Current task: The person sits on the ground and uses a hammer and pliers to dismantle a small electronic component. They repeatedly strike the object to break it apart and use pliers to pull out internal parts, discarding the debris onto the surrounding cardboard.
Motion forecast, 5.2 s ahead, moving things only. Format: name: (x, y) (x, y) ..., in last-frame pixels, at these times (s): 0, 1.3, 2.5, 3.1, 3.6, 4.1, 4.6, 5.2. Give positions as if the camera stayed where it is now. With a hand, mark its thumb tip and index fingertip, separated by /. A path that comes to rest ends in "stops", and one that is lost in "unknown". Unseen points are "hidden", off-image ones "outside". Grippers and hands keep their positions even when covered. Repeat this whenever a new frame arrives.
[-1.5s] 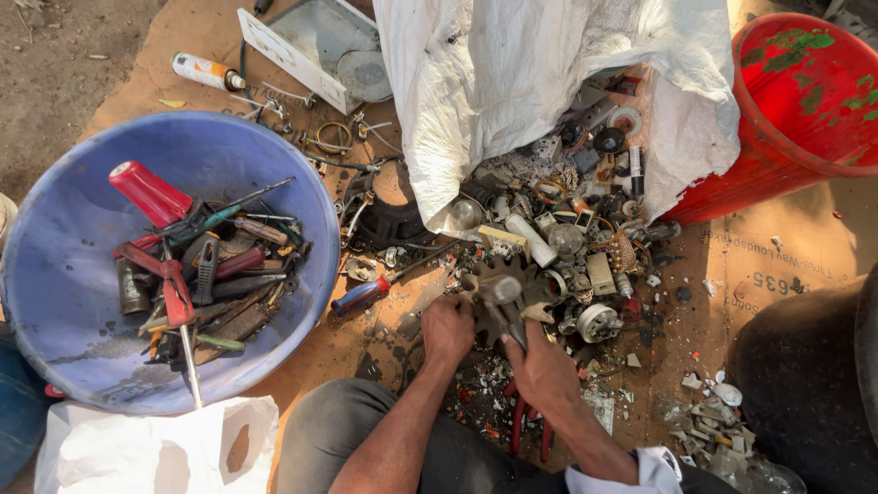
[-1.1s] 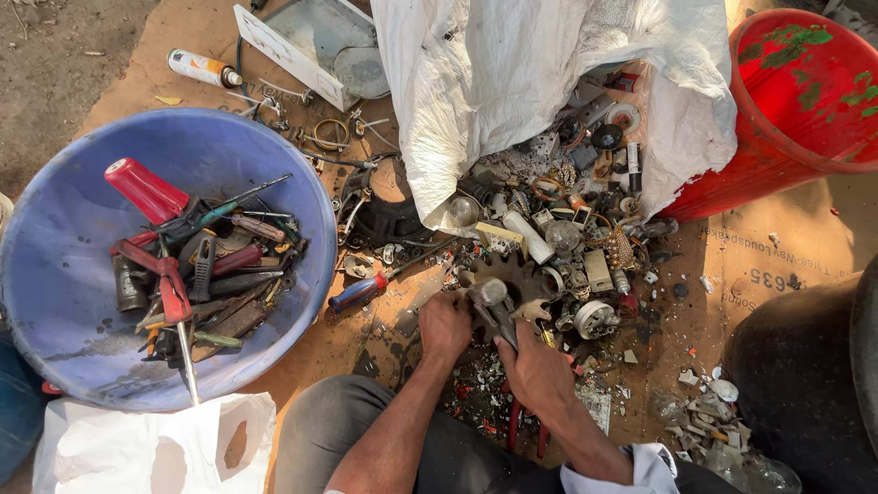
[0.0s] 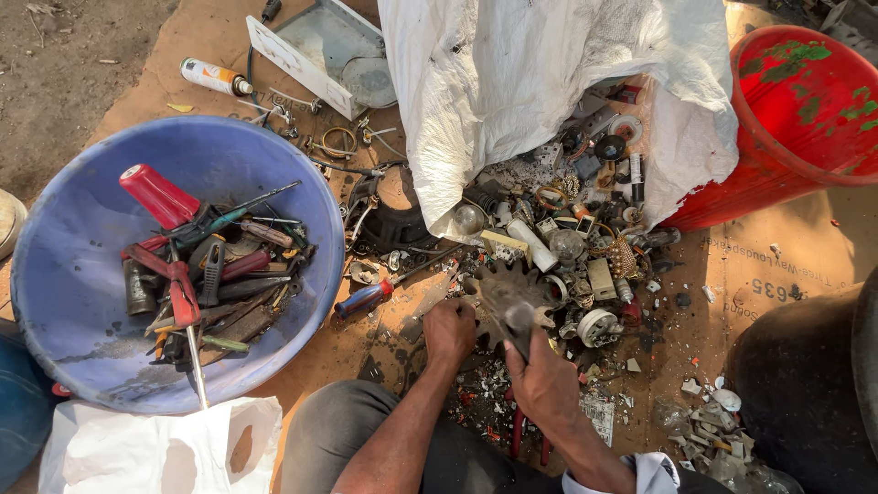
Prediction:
steel hammer with dark handle: (521, 343) (532, 326) (523, 336) (512, 331) (520, 327) (525, 325) (517, 333) (518, 327)

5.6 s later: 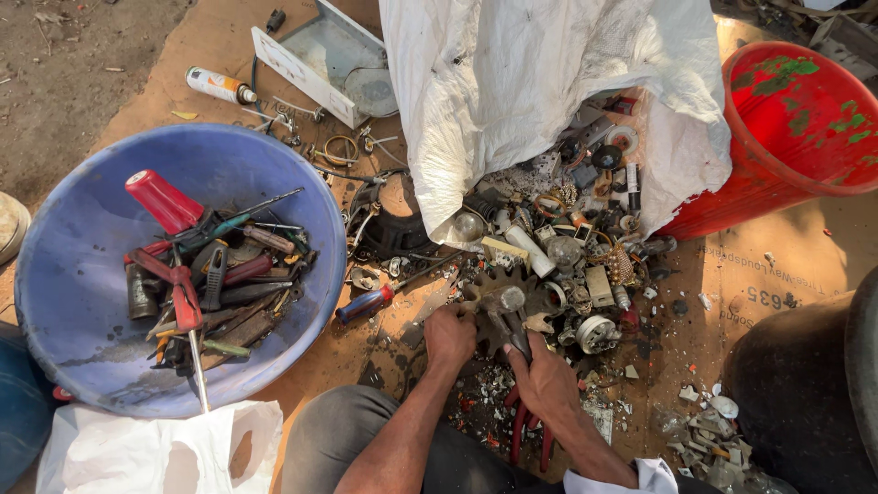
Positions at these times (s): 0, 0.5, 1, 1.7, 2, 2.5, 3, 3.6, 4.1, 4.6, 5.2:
steel hammer with dark handle: (517, 329) (516, 330) (522, 328) (534, 348) (525, 331) (531, 334) (525, 374) (531, 364) stops
pliers with red and black handles: hidden hidden hidden hidden hidden hidden hidden hidden (592, 426) (592, 426) (589, 383)
small metal electronic component: (468, 307) (469, 305) (468, 306) (471, 308) (470, 305) (472, 304) (500, 357) (547, 461) (542, 466) (530, 435) (494, 404)
left hand: (469, 312)/(468, 309) (466, 312)/(470, 315) (470, 313)/(469, 312) (470, 316)/(472, 313) (471, 315)/(472, 310) (471, 311)/(469, 306) (504, 362)/(507, 366) (542, 460)/(546, 465) (540, 470)/(544, 473) (520, 438)/(524, 437) (489, 395)/(496, 396)
right hand: (508, 347)/(521, 339) (508, 344)/(522, 327) (512, 343)/(525, 331) (517, 346)/(528, 331) (516, 347)/(527, 330) (523, 346)/(522, 347) (525, 391)/(526, 384) (562, 452)/(546, 447) (554, 461)/(545, 456) (542, 429)/(529, 427) (563, 387)/(563, 391)

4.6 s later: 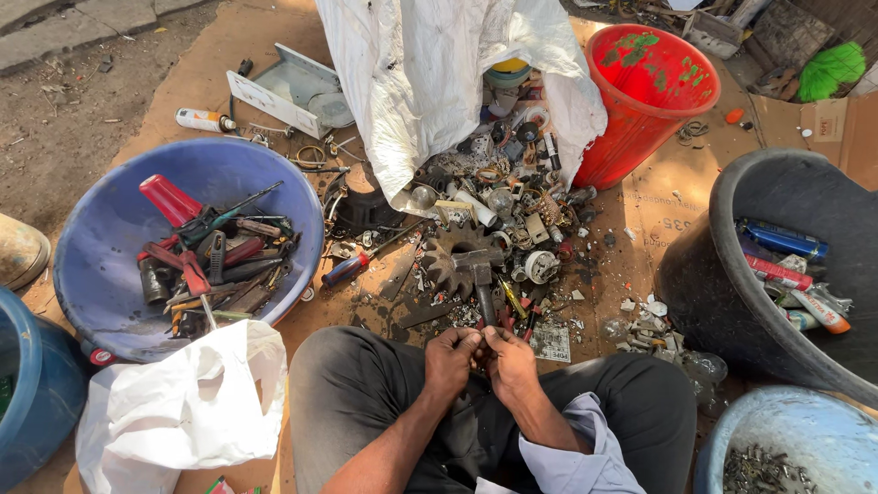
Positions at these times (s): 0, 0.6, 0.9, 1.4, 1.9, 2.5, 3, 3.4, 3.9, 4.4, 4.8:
pliers with red and black handles: (528, 317) (532, 304) (535, 319) (454, 326) (449, 324) (446, 323) (445, 324) (442, 324) (443, 324) (448, 328) (495, 340)
small metal electronic component: (483, 335) (449, 310) (440, 287) (426, 275) (422, 278) (421, 276) (419, 279) (420, 282) (421, 277) stops
left hand: (474, 335)/(478, 337) (443, 303)/(449, 304) (435, 287)/(433, 292) (420, 276)/(419, 278) (417, 277)/(420, 276) (415, 276)/(416, 278) (414, 277)/(413, 280) (416, 280)/(417, 281) (410, 276)/(421, 276) (413, 274)/(424, 273) (419, 277)/(430, 274)
right hand: (492, 329)/(482, 331) (515, 315)/(517, 320) (524, 340)/(527, 322) (460, 368)/(449, 329) (449, 363)/(445, 341) (446, 358)/(444, 349) (447, 358)/(446, 340) (440, 349)/(453, 347) (434, 353)/(442, 342) (439, 356)/(444, 356) (485, 370)/(482, 365)

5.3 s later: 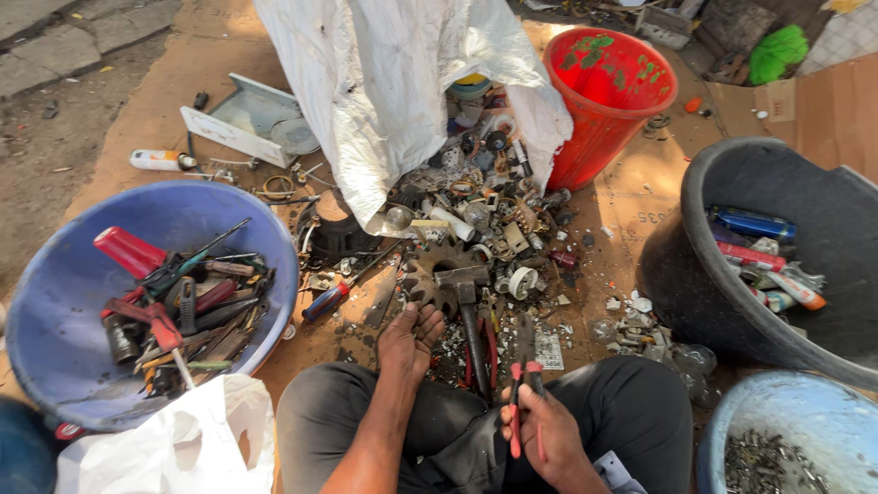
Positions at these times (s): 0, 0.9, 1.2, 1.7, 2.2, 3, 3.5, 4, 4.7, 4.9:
steel hammer with dark handle: (469, 313) (469, 313) (469, 313) (469, 313) (469, 313) (461, 312) (458, 300) (463, 299) (449, 285) (438, 290)
pliers with red and black handles: (525, 372) (534, 363) (530, 364) (518, 361) (492, 340) (464, 352) stops
small metal electronic component: (416, 309) hidden hidden (401, 317) (406, 306) (417, 282) (392, 276) (393, 273) (388, 282) (391, 285)
left hand: (409, 306)/(420, 305) (810, 454)/(781, 461) (629, 378)/(641, 367) (395, 310)/(402, 310) (393, 301)/(409, 292) (420, 279)/(416, 277) (383, 277)/(391, 267) (388, 277)/(390, 264) (381, 280)/(386, 285) (383, 285)/(388, 290)
right hand: (529, 387)/(513, 388) (517, 375)/(507, 379) (513, 376)/(505, 377) (505, 373)/(502, 373) (489, 358)/(487, 359) (445, 333)/(454, 335) (445, 317)/(451, 320) (453, 312)/(456, 320) (440, 299)/(447, 280) (435, 305)/(448, 292)

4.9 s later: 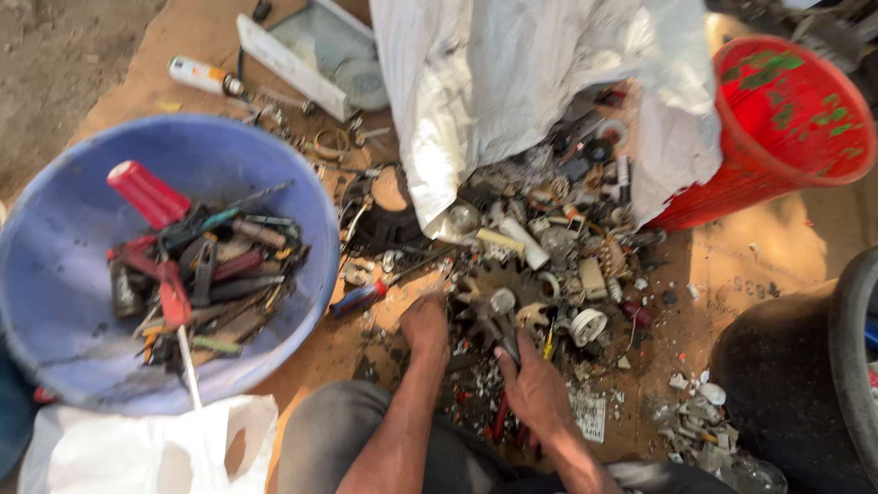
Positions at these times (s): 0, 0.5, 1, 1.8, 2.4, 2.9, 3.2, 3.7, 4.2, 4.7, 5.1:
steel hammer with dark handle: (506, 331) (551, 356) (510, 331) (520, 337) (524, 333) (509, 336) (554, 353) (524, 328) (509, 324) (514, 331) (537, 343)
small metal electronic component: (446, 299) (447, 294) (460, 304) (464, 307) (459, 304) (462, 308) (457, 301) (459, 301) (465, 300) stops
left hand: (436, 297)/(441, 303) (441, 294)/(445, 295) (467, 310)/(464, 302) (465, 316)/(465, 311) (463, 315)/(465, 307) (456, 316)/(461, 302) (451, 312)/(457, 303) (454, 307)/(460, 300) (466, 312)/(462, 302) (468, 310)/(469, 303) (463, 303)/(461, 298)
right hand: (501, 352)/(516, 333) (525, 358)/(529, 335) (502, 343)/(508, 331) (515, 356)/(527, 327) (521, 355)/(530, 324) (508, 357)/(516, 334) (535, 364)/(536, 338) (520, 349)/(526, 325) (508, 347)/(518, 323) (511, 350)/(521, 322) (523, 356)/(535, 327)

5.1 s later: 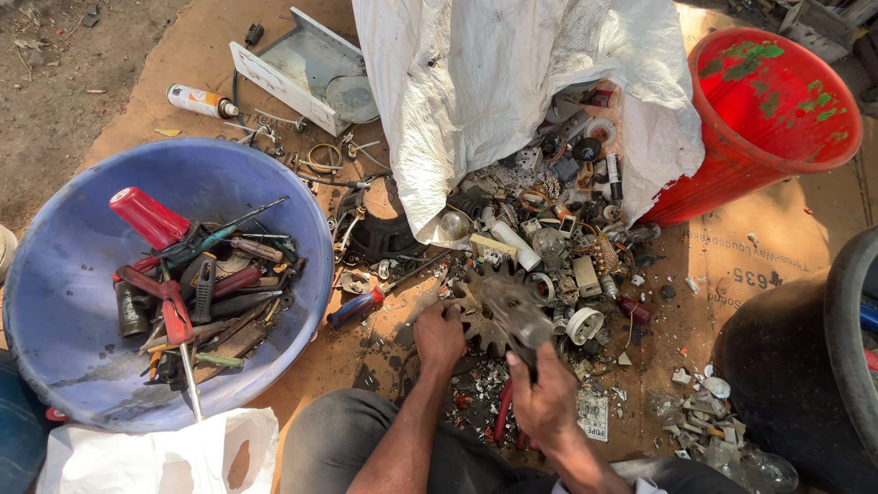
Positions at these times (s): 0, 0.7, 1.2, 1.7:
steel hammer with dark handle: (525, 344) (509, 337) (508, 334) (510, 330)

